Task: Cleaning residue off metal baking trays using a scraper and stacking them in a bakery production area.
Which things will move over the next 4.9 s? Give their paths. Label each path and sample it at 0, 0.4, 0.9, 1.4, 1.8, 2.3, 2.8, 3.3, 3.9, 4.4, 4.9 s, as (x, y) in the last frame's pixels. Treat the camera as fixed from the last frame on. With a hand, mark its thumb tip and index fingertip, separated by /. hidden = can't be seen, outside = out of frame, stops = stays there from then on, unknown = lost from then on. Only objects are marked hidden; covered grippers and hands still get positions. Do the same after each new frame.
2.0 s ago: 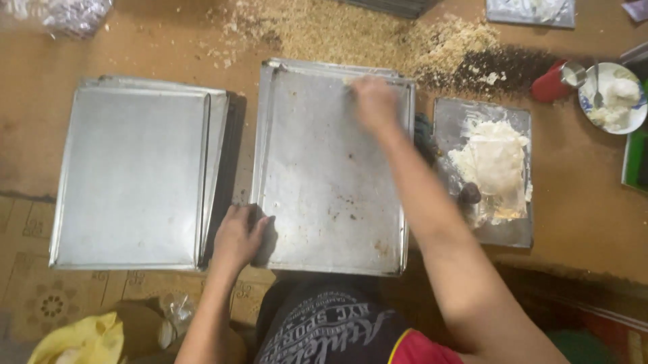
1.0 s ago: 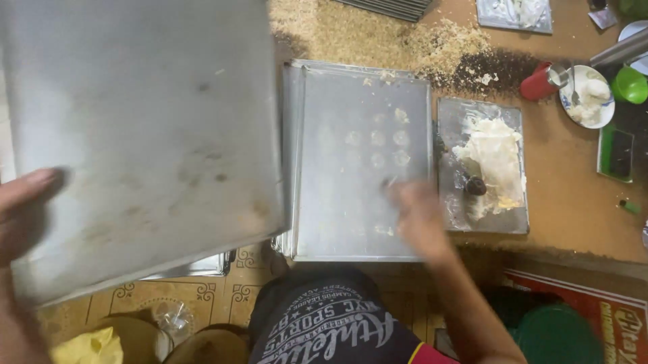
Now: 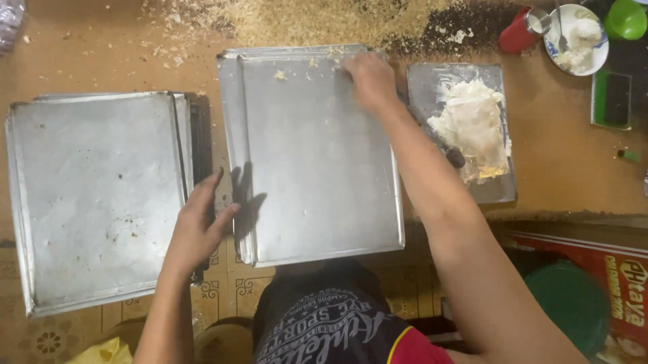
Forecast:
small metal scraper: (345, 71) (326, 175) (295, 102) (398, 144) (401, 160) (404, 174) stops
green cleaning rag: (404, 118) (404, 118) (404, 118) (404, 118) (404, 118) (396, 116) (230, 214) (202, 176) (352, 208) (324, 43) (184, 94)
plain metal baking tray: (319, 157) (319, 157) (319, 157) (322, 158) (223, 108) (243, 135) (294, 153) stops
left hand: (235, 209)/(217, 173) (206, 250)/(192, 232) (267, 215)/(246, 201) (283, 194)/(250, 180) (190, 100)/(177, 28) (157, 162)/(145, 148) (247, 243)/(231, 219) (251, 237)/(237, 222) (274, 169)/(232, 155) (272, 176)/(239, 158) (256, 173)/(229, 158)
right hand: (351, 83)/(344, 83) (318, 169)/(338, 180) (300, 105)/(302, 110) (403, 154)/(393, 137) (395, 172)/(390, 156) (393, 122)/(395, 110) (254, 199)/(251, 196) (241, 174)/(234, 173) (366, 230)/(358, 219) (336, 53)/(337, 41) (206, 100)/(202, 94)

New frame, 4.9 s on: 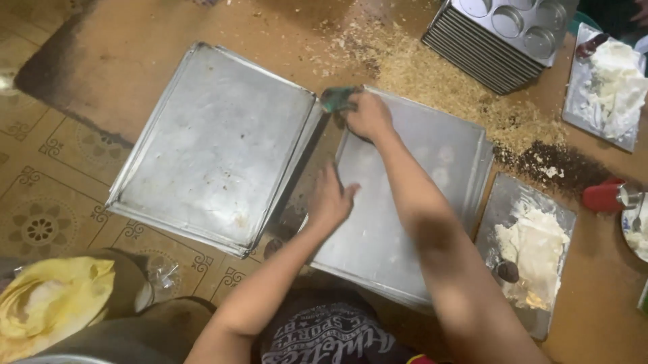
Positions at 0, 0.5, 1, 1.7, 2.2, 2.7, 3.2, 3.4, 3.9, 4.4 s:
small metal scraper: (465, 255) (465, 255) (465, 255) (465, 255) (465, 255) (465, 255) (465, 255) (465, 255) (461, 240) (416, 285)
green cleaning rag: (339, 99) (434, 197) (376, 202) (333, 238) (435, 264) (433, 100) (445, 111) (566, 149) (499, 189) (499, 189)
plain metal baking tray: (397, 192) (237, 141) (229, 141) stops
left hand: (356, 189)/(338, 164) (174, 112)/(167, 101) (329, 253)/(321, 222) (333, 238)/(322, 205) (387, 199)/(365, 169) (369, 196)/(359, 170) (378, 197)/(365, 170) (382, 196)/(370, 170) (390, 197)/(369, 164) (344, 245)/(329, 204)
right hand: (349, 112)/(347, 105) (434, 220)/(438, 210) (373, 227)/(380, 219) (342, 251)/(340, 241) (439, 287)/(440, 281) (431, 116)/(432, 110) (449, 130)/(452, 123) (538, 159)/(557, 149) (455, 250)/(457, 242) (448, 266)/(445, 264)

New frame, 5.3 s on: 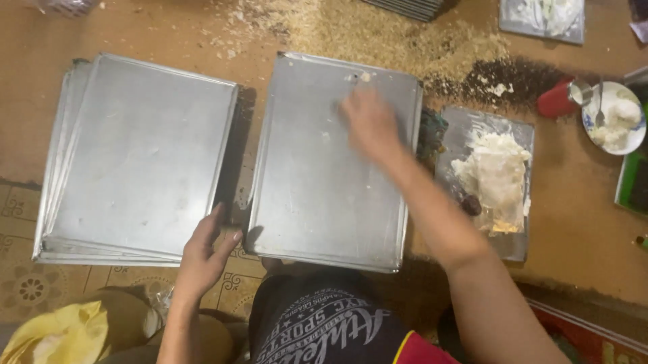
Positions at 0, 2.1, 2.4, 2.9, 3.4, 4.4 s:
small metal scraper: (342, 109) (380, 165) (361, 193) (305, 186) (333, 110) (352, 169)
plain metal baking tray: (334, 162) (162, 144) (153, 152) (153, 152) (153, 152) hidden
stained metal baking tray: hidden (345, 159) (345, 159) (345, 159) (345, 159) (130, 136)
left hand: (239, 232)/(222, 203) (125, 190)/(95, 184) (233, 207)/(216, 176) (278, 227)/(269, 193) (272, 226)/(266, 194) (43, 178)/(41, 139)
right hand: (343, 116)/(346, 115) (397, 190)/(376, 156) (364, 191)/(366, 204) (315, 174)/(312, 171) (339, 104)/(342, 105) (375, 178)/(363, 170)

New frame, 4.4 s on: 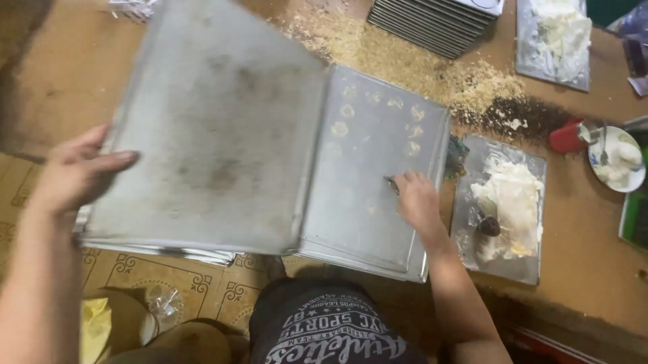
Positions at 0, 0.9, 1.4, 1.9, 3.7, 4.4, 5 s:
small metal scraper: (393, 183) (380, 238) (364, 244) (333, 230) (330, 229) (404, 185) (390, 142)
stained metal baking tray: (208, 131) (196, 150) (196, 150) (196, 150) hidden hidden hidden
plain metal baking tray: (373, 170) (373, 170) (373, 170) (373, 170) (164, 144) (195, 156) (195, 156)
left hand: (134, 160)/(134, 126) (312, 222)/(292, 196) (309, 229)/(288, 205) (299, 236)/(292, 208) (84, 191)/(71, 173) (316, 230)/(305, 199) (316, 230)/(305, 198)
right hand: (408, 194)/(397, 186) (392, 227)/(393, 220) (371, 251)/(374, 256) (347, 237)/(342, 238) (340, 229)/(343, 229) (410, 185)/(412, 188) (393, 151)/(394, 150)

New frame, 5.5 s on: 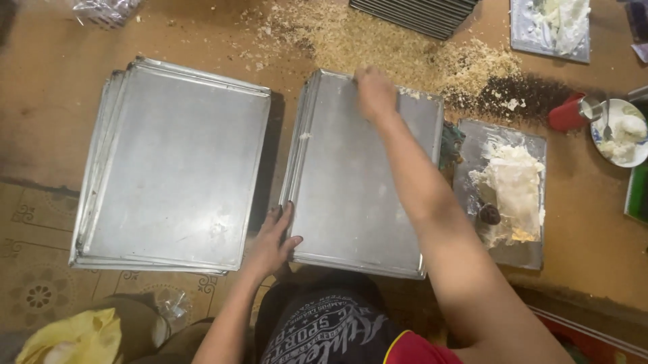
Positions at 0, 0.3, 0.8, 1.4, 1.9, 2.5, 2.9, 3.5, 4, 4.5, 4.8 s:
small metal scraper: (356, 79) (378, 86) (442, 170) (393, 163) (324, 125) (396, 148) (347, 211) (327, 96) (368, 179) (417, 177) (437, 164)
plain metal baking tray: (367, 172) (367, 172) (369, 162) (167, 142) (184, 161) stops
left hand: (303, 239)/(292, 205) (304, 236)/(293, 203) (343, 184)/(328, 163) (94, 167)/(82, 141) (293, 236)/(284, 205) (295, 233)/(287, 205) (295, 232)/(285, 207) (292, 232)/(285, 209) (296, 230)/(285, 207) (330, 208)/(315, 186) (318, 198)/(286, 172)
right hand: (358, 91)/(356, 90) (381, 98)/(379, 93) (450, 185)/(441, 162) (406, 176)/(396, 169) (330, 131)/(333, 134) (404, 150)/(398, 148) (356, 210)/(357, 207) (331, 106)/(333, 107) (374, 179)/(372, 179) (424, 179)/(416, 169) (439, 179)/(429, 166)

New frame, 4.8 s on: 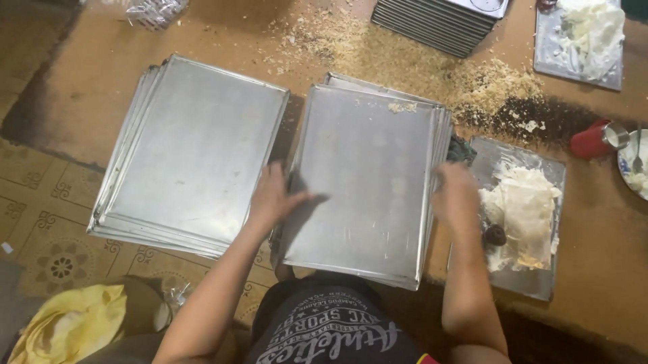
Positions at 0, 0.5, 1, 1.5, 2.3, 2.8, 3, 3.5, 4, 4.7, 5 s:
small metal scraper: (437, 178) (446, 137) (435, 195) (429, 229) hidden hidden hidden hidden hidden hidden hidden
green cleaning rag: (461, 151) (461, 151) (461, 151) (461, 152) (296, 106) (242, 112) (243, 106) (261, 81) (186, 64) (172, 125) (386, 165)
plain metal baking tray: (359, 184) (359, 161) (324, 121) (328, 121) (199, 155) stops
left hand: (314, 197)/(288, 170) (303, 177)/(299, 160) (283, 110)/(289, 87) (268, 133)/(267, 110) (211, 162)/(193, 142) (187, 162)/(175, 148) (184, 161)/(172, 147) (180, 165)/(172, 151) (181, 166)/(178, 152) (151, 201)/(110, 206) (138, 211)/(131, 243)
right hand: (439, 193)/(430, 180) (429, 163)/(431, 133) (444, 218)/(450, 197) (434, 175)/(447, 156) (311, 146)/(307, 131) (260, 131)/(263, 118) (255, 129)/(262, 118) (272, 99)/(280, 101) (197, 82)/(205, 85) (206, 145)/(198, 136) (389, 173)/(388, 164)

